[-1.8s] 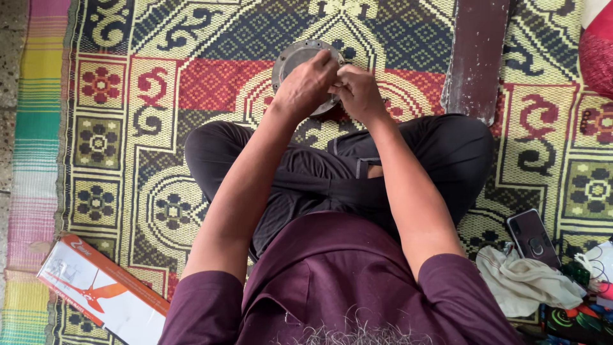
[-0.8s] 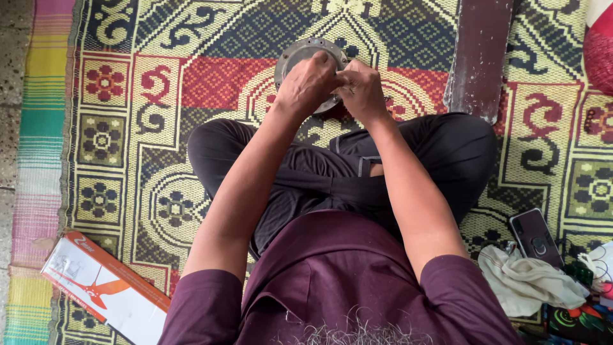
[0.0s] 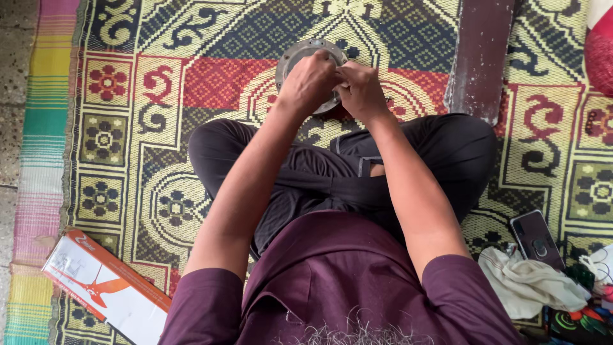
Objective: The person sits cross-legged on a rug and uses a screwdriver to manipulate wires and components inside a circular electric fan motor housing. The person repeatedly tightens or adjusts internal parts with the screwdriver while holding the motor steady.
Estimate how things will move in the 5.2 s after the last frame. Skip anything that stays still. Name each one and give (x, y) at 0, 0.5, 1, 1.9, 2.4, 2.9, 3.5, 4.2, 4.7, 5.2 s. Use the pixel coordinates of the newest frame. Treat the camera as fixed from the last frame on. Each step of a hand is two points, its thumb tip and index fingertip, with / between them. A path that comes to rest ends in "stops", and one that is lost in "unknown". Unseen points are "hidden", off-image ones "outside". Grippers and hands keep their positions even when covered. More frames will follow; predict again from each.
blue-handled screwdriver: (337, 81) (337, 82) (332, 80) (322, 78) (288, 85) (280, 81) (279, 82) (281, 85) stops
left hand: (330, 78)/(336, 67) (330, 76)/(334, 67) (330, 81)/(342, 73) (305, 75)/(308, 63) (267, 89)/(275, 80) stops
right hand: (338, 79)/(337, 76) (335, 83)/(337, 79) (335, 81)/(336, 82) (338, 89)/(347, 86) (332, 94)/(345, 95) (332, 98)/(337, 94) (334, 98)/(337, 95) (332, 96)/(341, 97) (336, 98)/(338, 93) (330, 98)/(335, 95)

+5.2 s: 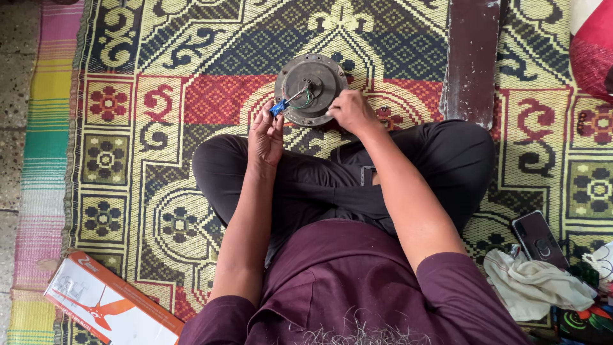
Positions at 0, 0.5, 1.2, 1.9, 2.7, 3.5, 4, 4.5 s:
blue-handled screwdriver: (284, 103) (300, 79) (300, 77) (294, 84) (300, 87) (303, 90) (308, 92) (327, 89)
left hand: (265, 110)/(270, 101) (280, 92)/(288, 83) (279, 90)/(287, 82) (274, 97)/(281, 88) (278, 100)/(286, 93) (280, 101)/(287, 93) (285, 101)/(289, 94) (314, 85)/(307, 76)
right hand: (328, 114)/(333, 110) (333, 111)/(338, 111) (330, 108)/(343, 111) (337, 110)/(342, 113) (342, 108)/(344, 110) (337, 107)/(339, 109) (381, 101)/(379, 109) (349, 94)/(347, 76)

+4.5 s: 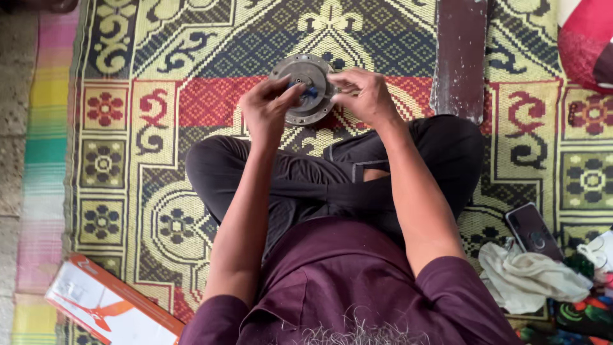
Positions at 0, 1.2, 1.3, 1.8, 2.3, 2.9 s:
blue-handled screwdriver: (311, 92) (337, 78) stops
left hand: (298, 88)/(291, 80) (303, 109)/(308, 93) (305, 107)/(309, 90) (306, 107)/(307, 89) (307, 109)/(303, 92) (305, 110)/(302, 93)

